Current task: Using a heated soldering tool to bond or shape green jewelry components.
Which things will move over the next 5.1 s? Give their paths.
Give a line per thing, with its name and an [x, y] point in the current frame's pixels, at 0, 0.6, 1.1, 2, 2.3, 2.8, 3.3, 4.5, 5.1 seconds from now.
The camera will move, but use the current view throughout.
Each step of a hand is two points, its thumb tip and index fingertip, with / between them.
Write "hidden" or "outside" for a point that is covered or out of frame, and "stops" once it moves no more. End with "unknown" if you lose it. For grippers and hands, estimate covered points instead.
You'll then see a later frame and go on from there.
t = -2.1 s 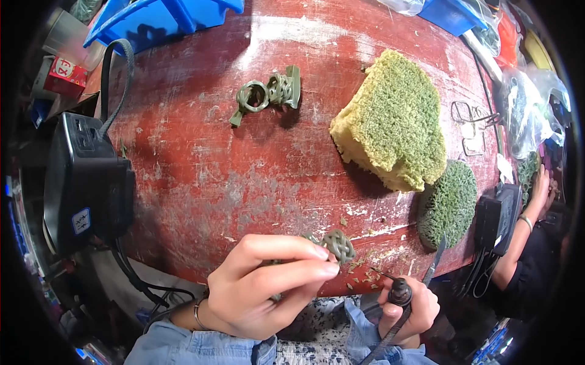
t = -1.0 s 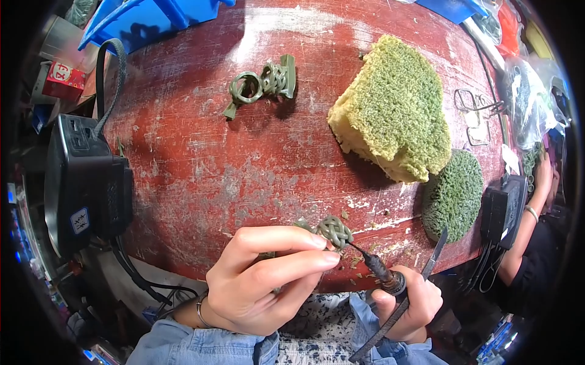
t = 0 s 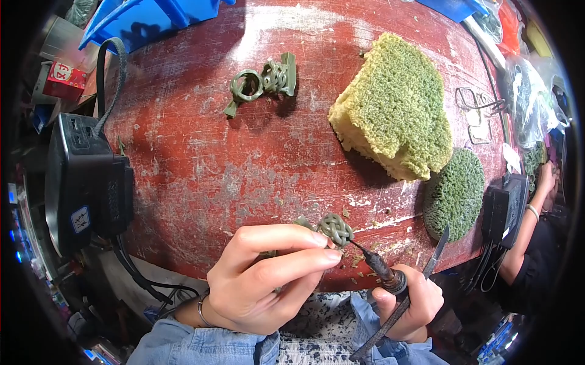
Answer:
soldering iron: [383, 271] [385, 273] [407, 280] [384, 271] [382, 270] [382, 270] [383, 270] [377, 266] [387, 267]

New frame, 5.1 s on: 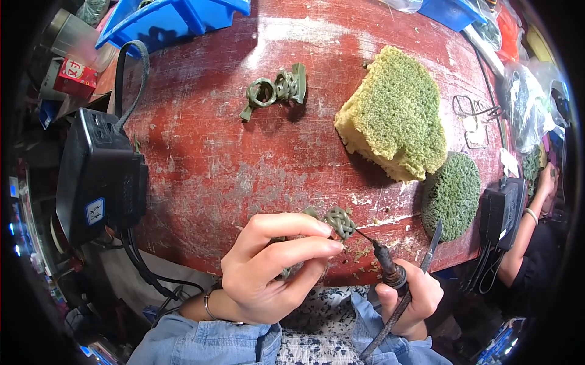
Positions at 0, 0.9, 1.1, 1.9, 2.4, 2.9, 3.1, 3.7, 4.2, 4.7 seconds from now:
soldering iron: [387, 264] [384, 262] [387, 263] [419, 242] [408, 249] [430, 283] [434, 274] [427, 250] [442, 262] [480, 310]
thin metal carving knife: [409, 295] [409, 294] [409, 294] [412, 294] [400, 298] [415, 310] [417, 302] [423, 280] [438, 292] [448, 304]
green wax lattice ring: [339, 223] [337, 222] [337, 222] [365, 264] [355, 262] [330, 293] [333, 293] [248, 182] [267, 230] [291, 283]
green wax lattice ring: [261, 93] [261, 93] [261, 93] [261, 93] [261, 93] [261, 93] [261, 93] [261, 93] [256, 108] [362, 267]
green wax lattice ring: [285, 272] [284, 273] [284, 273] [288, 274] [291, 275] [263, 298] [266, 300] [216, 169] [240, 224] [273, 284]
right hand: [366, 284]/[392, 264] [370, 285]/[394, 264] [371, 284]/[392, 263] [350, 289]/[369, 259] [347, 279]/[368, 264] [372, 303]/[370, 303] [389, 301]/[375, 302] [391, 270]/[391, 238] [399, 283]/[400, 246] [433, 309]/[426, 286]

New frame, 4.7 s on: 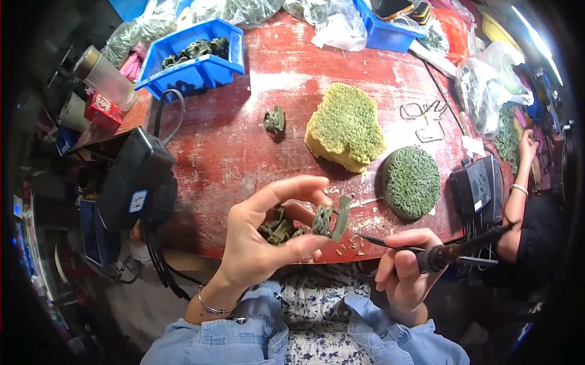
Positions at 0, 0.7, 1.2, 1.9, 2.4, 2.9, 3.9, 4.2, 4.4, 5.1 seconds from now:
soldering iron: [452, 251] [442, 250] [420, 201] [437, 225] [428, 208] [434, 209] [396, 214] [396, 228] [402, 234] [403, 194]
thin metal carving knife: [416, 250] [403, 244] [393, 217] [407, 227] [401, 220] [403, 221] [380, 212] [381, 221] [387, 224] [417, 240]
green wax lattice ring: [280, 228] [283, 248] [286, 245] [290, 240] [287, 240] [290, 235] [298, 232] [295, 235] [295, 238] [286, 232]
green wax lattice ring: [329, 220] [332, 242] [332, 237] [339, 232] [335, 230] [335, 227] [338, 223] [338, 225] [341, 226] [320, 214]
green wax lattice ring: [268, 229] [268, 246] [271, 244] [275, 241] [273, 242] [275, 238] [284, 239] [280, 238] [280, 241] [272, 235]
left hand: [324, 235]/[323, 197] [325, 261]/[333, 222] [325, 254]/[332, 220] [333, 249]/[330, 222] [331, 245]/[329, 219] [327, 242]/[332, 208] [332, 240]/[334, 206] [330, 237]/[330, 213] [328, 235]/[325, 220] [312, 227]/[306, 213]
right hand: [401, 253]/[392, 240] [389, 246]/[380, 236] [377, 221]/[360, 225] [393, 230]/[379, 225] [393, 216]/[374, 222] [400, 217]/[380, 224] [349, 236]/[348, 225] [343, 244]/[341, 228] [347, 243]/[345, 228] [388, 216]/[410, 205]

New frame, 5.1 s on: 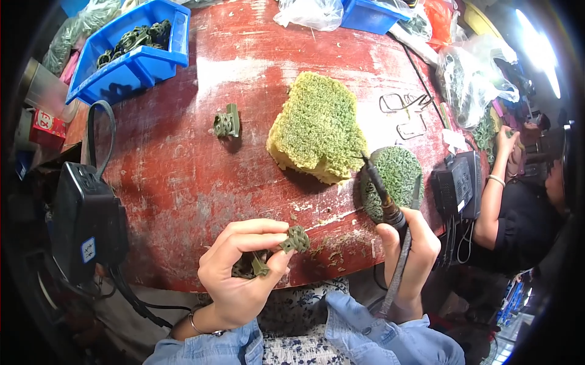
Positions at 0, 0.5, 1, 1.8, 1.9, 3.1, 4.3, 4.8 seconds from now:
soldering iron: [387, 203] [363, 260] [340, 265] [338, 264] [338, 264] [355, 264] [356, 265] [361, 263]
thin metal carving knife: [404, 254] [382, 277] [372, 285] [371, 284] [371, 284] [377, 281] stops
right hand: [371, 228]/[394, 214] [339, 280]/[367, 253] [326, 287]/[357, 262] [324, 285]/[355, 260] [324, 284]/[355, 260] [330, 286]/[358, 261] [333, 287]/[355, 260] [339, 286]/[353, 262]

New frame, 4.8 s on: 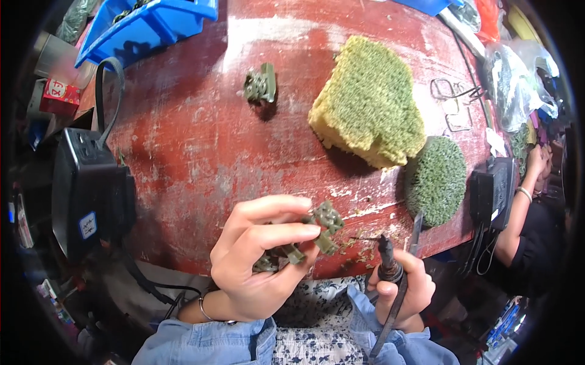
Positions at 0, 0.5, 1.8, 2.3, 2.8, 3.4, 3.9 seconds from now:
soldering iron: [388, 262] [431, 231] hidden [376, 260] stops
thin metal carving knife: [404, 285] [433, 276] hidden [393, 291] stops
green wax lattice ring: [291, 253] [282, 262] [296, 268] stops
green wax lattice ring: [265, 263] [260, 260] [272, 272] stops
left hand: [313, 242]/[312, 226] [313, 242]/[296, 234] [324, 250]/[304, 242] [319, 248]/[301, 240] [322, 251]/[311, 238] [320, 247]/[302, 240] [320, 247]/[302, 240]
right hand: [361, 285]/[379, 259] [413, 248]/[432, 250] unknown

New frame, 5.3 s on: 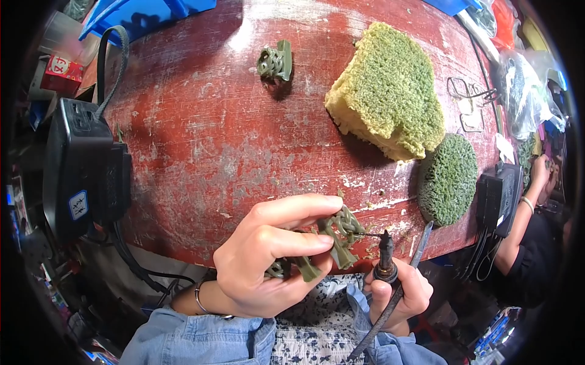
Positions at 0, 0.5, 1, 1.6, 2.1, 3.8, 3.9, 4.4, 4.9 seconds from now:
soldering iron: [386, 261] [388, 261] [388, 261] [388, 262] [388, 263] [390, 261] [390, 262] [446, 268] [459, 207]
thin metal carving knife: [399, 292] [400, 292] [400, 292] [401, 292] [401, 292] [401, 291] [401, 292] [439, 304] [454, 261]
green wax lattice ring: [304, 266] [306, 267] [307, 268] [308, 268] [306, 266] [306, 265] [306, 265] [293, 258] [286, 253]
green wax lattice ring: [276, 269] [278, 270] [280, 271] [281, 272] [277, 270] [278, 268] [277, 268] [267, 259] [262, 252]
left hand: [333, 248]/[317, 239] [338, 245]/[329, 234] [340, 247]/[330, 234] [341, 247]/[331, 234] [340, 247]/[329, 232] [336, 246]/[329, 231] [337, 244]/[328, 233] [328, 247]/[312, 233] [320, 242]/[306, 225]

